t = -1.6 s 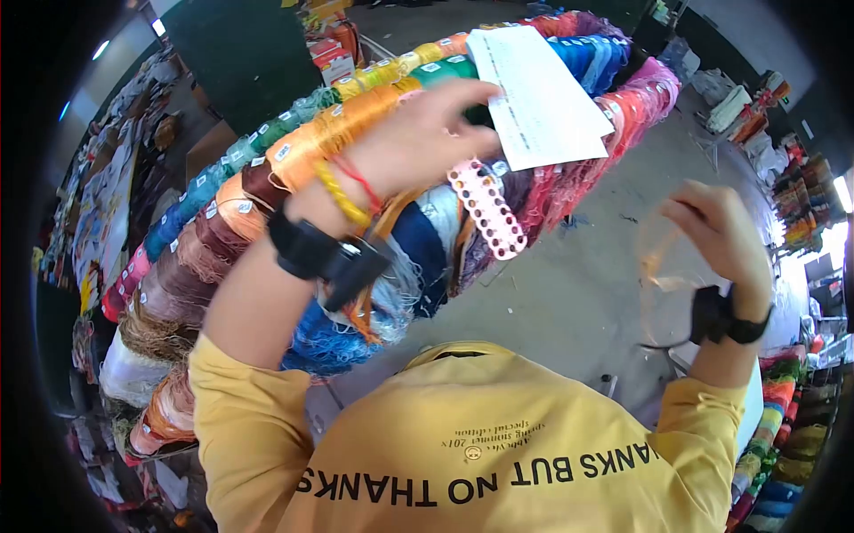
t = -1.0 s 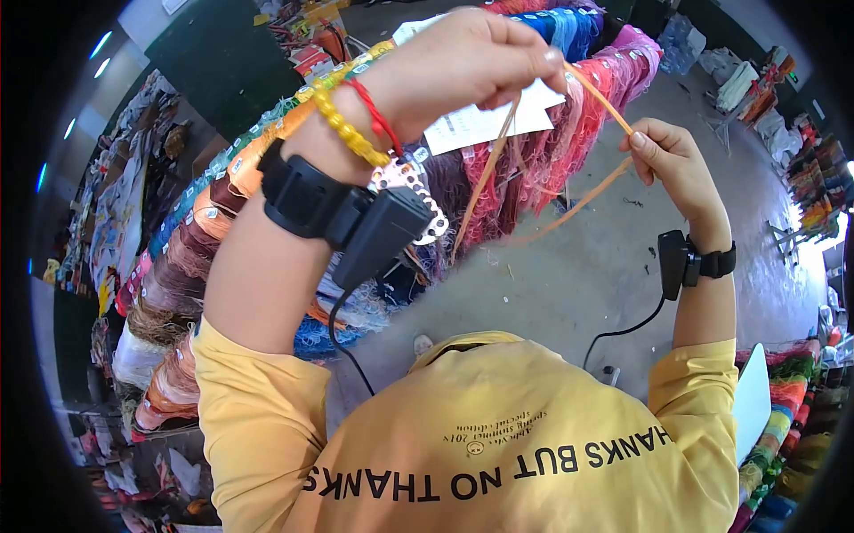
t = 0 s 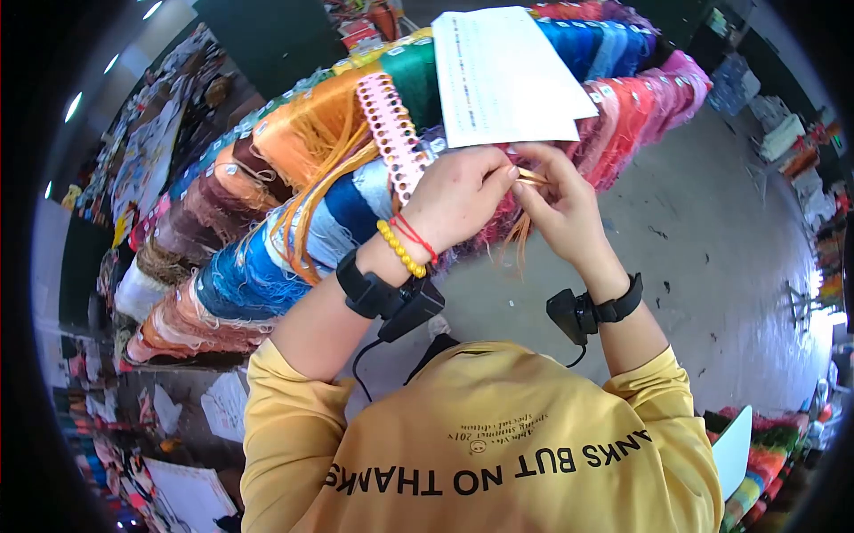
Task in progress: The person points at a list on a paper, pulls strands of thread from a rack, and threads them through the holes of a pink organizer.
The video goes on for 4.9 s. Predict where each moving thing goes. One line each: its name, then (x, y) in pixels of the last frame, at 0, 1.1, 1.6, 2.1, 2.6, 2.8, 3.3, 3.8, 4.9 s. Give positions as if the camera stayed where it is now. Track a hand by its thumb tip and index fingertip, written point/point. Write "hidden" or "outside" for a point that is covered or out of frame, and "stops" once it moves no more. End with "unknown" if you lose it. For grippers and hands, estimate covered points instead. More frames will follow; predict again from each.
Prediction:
pink thread organizer with holes: (396, 144) (399, 147) (401, 153) (386, 152) (373, 150) (376, 147) (390, 146) (352, 141) (401, 136)
light orange thread strands: (527, 180) (387, 102) (393, 109) (380, 116) (395, 136) (393, 139) (296, 169) (321, 149) (316, 190)
left hand: (513, 174)/(505, 172) (362, 96)/(371, 93) (354, 106)/(359, 109) (306, 109)/(317, 104) (323, 105)/(343, 110) (314, 117)/(333, 123) (187, 211)/(194, 223) (346, 135)/(347, 125) (386, 113)/(384, 117)
right hand: (519, 188)/(521, 153) (367, 83)/(373, 83) (377, 97)/(382, 94) (378, 113)/(386, 111) (374, 85)/(389, 81) (357, 94)/(367, 107) (380, 80)/(384, 97) (380, 102)/(384, 102) (513, 144)/(507, 113)

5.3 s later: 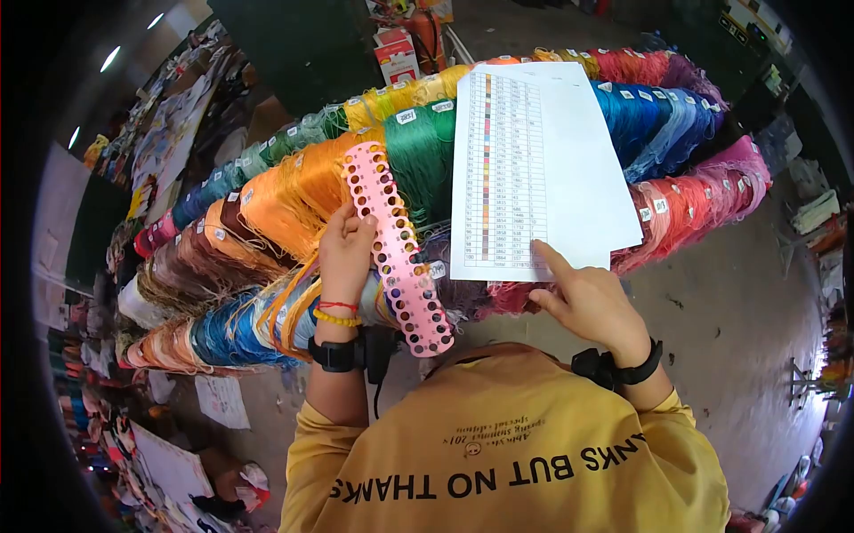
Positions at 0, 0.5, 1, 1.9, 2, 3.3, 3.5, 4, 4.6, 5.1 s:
light orange thread strands: (302, 277) (320, 247) (320, 247) (320, 247) (320, 247) hidden hidden hidden hidden hidden
left hand: (368, 218)/(355, 205) (263, 252)/(263, 238) (222, 276)/(222, 263) (199, 278)/(197, 269) (187, 281)/(186, 272) (189, 230)/(191, 234) (192, 222)/(195, 225) (180, 229)/(185, 230) (185, 241)/(189, 234) (186, 241)/(190, 232)
right hand: (541, 297)/(545, 244) (492, 311)/(510, 271) (418, 322)/(441, 278) (301, 291)/(309, 276) (219, 310)/(223, 297) (199, 251)/(206, 246) (195, 251)/(203, 245) (192, 250)/(201, 246) (191, 253)/(197, 255) (192, 250)/(196, 256)

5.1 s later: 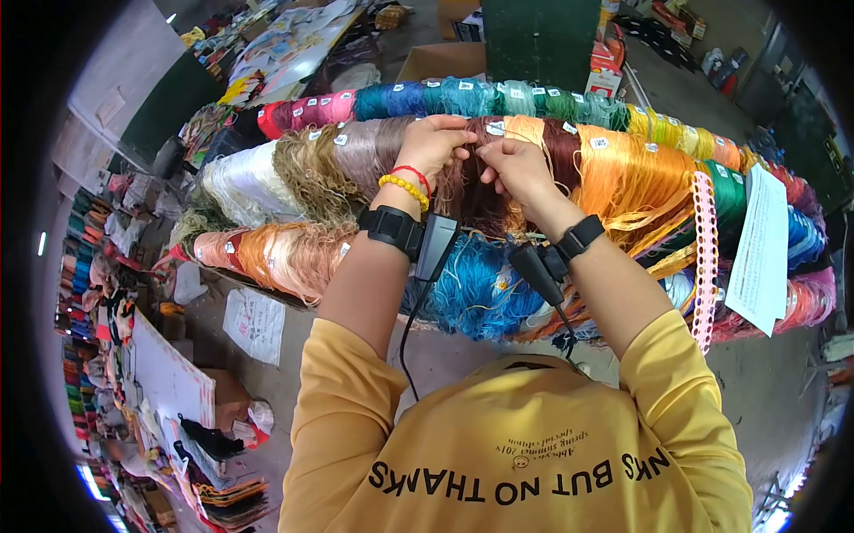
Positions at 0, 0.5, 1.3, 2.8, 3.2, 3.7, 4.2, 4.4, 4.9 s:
pink thread organizer with holes: (705, 260) (705, 260) (705, 260) (698, 268) (701, 270) (712, 274) (706, 258) (715, 247) (722, 255)
reddish brown thread strands: (475, 144) (490, 140) (791, 338) (759, 263) (759, 264) (754, 275) (739, 252) (695, 209) (689, 253)
left hand: (469, 133)/(467, 125) (488, 160)/(483, 100) (500, 168)/(497, 118) (695, 202)/(698, 203) (691, 206)/(693, 208) (709, 202)/(714, 205) (644, 189)/(657, 205) (613, 176)/(619, 197) (642, 231)/(635, 206)
right hand: (482, 149)/(478, 159) (497, 141)/(499, 147) unknown

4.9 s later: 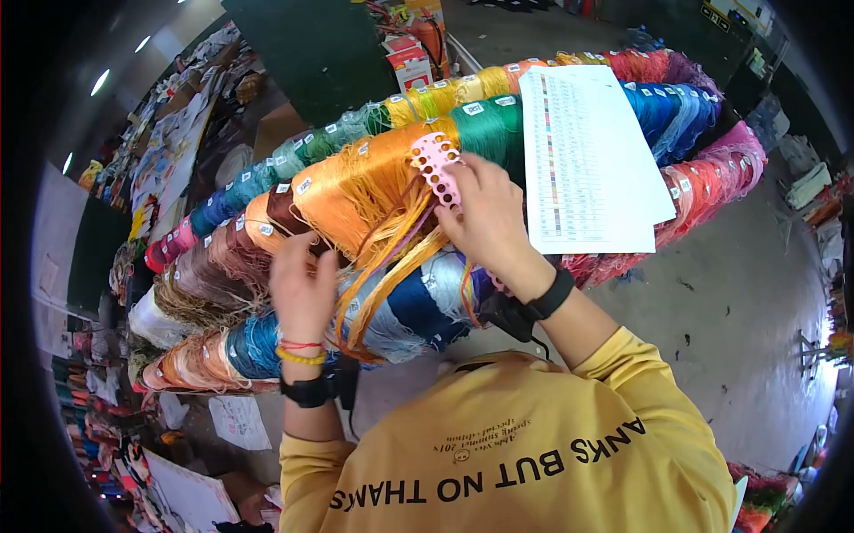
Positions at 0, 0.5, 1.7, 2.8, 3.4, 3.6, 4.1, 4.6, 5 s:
pink thread organizer with holes: (466, 213) (480, 229) (484, 222) stops
gray-brown thread strands: hidden hidden hidden (212, 289) (212, 291) (206, 293) (205, 285) (173, 316) (308, 276)
left hand: (330, 255)/(313, 238) (467, 231)/(453, 233) (307, 244)/(300, 238) (205, 286)/(209, 283) (205, 289)/(212, 289) (204, 290)/(210, 291) (196, 299)/(175, 268) (212, 266)/(197, 239) (219, 274)/(196, 241)
right hand: (448, 209)/(455, 168) (544, 276)/(549, 237) (543, 246)/(547, 204) (203, 328)/(210, 320) (210, 288)/(215, 288) (201, 291)/(206, 294) (201, 281)/(208, 285) (182, 331)/(183, 329) (457, 529)/(420, 501)

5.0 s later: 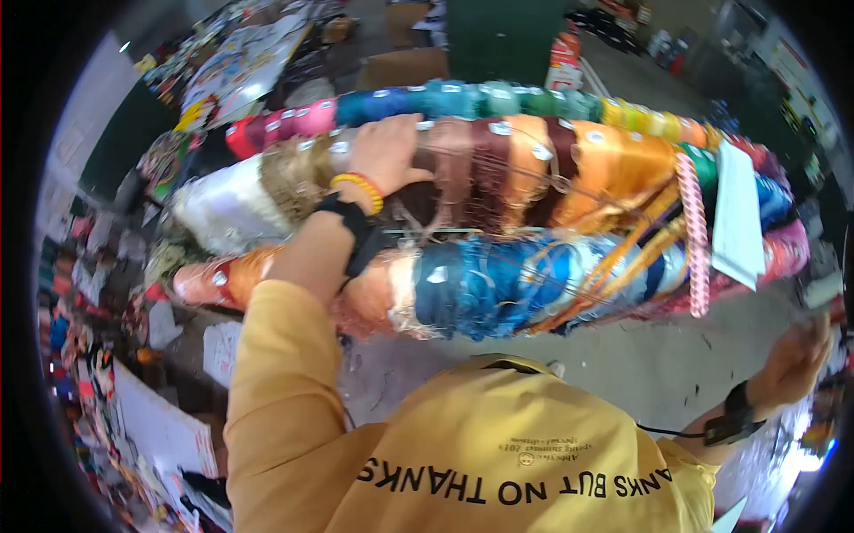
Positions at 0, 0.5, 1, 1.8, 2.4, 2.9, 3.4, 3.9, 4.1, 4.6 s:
gray-brown thread strands: (627, 220) (717, 256) (777, 288) (788, 252) (758, 256) (737, 238) (737, 238) (741, 242) (702, 208) (652, 185)
left hand: (425, 171)/(417, 116) (590, 151)/(616, 121) (777, 289)/(769, 293) (795, 248)/(786, 247) (714, 229)/(709, 231) (679, 189)/(677, 184) (680, 190)/(681, 192) (701, 189)/(704, 195) (689, 188)/(695, 197) (598, 161)/(598, 185)
right hand: (819, 342)/(823, 321) (820, 316)/(817, 317) (783, 288)/(781, 290) (790, 267)/(795, 227) (735, 232)/(734, 228) (702, 187)/(701, 186) (699, 192)/(697, 190) (700, 197)/(699, 194) (709, 191)/(707, 188) (715, 197)/(713, 207)

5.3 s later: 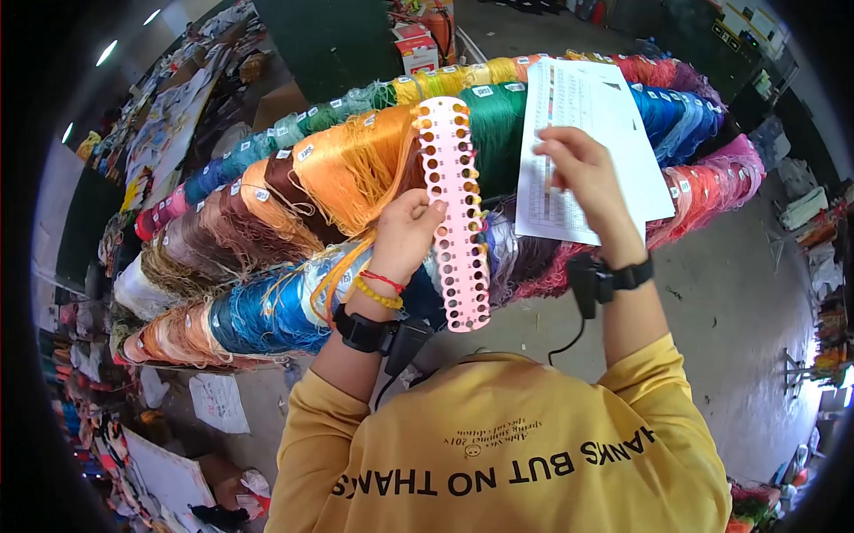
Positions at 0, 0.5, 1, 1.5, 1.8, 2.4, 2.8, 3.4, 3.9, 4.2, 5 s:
pink thread organizer with holes: (454, 213) (474, 211) (472, 212) (468, 202) stops
left hand: (445, 201)/(448, 203) (460, 188)/(461, 185) (439, 186)/(428, 170) (305, 217)/(305, 207) (254, 236)/(256, 228) (226, 252)/(229, 247) (209, 260)/(212, 254) (181, 274)/(182, 268) (166, 264)/(167, 259) (165, 243)/(162, 237) (165, 244)/(162, 237)
right hand: (547, 144)/(539, 139) (583, 248)/(580, 240) (579, 259)/(576, 247) (551, 267)/(550, 247) (521, 284)/(522, 260) (493, 268)/(496, 252) (467, 265)/(471, 245) (332, 275)/(334, 248) (168, 300)/(173, 293) (169, 243)/(177, 236) (174, 232)/(184, 227)

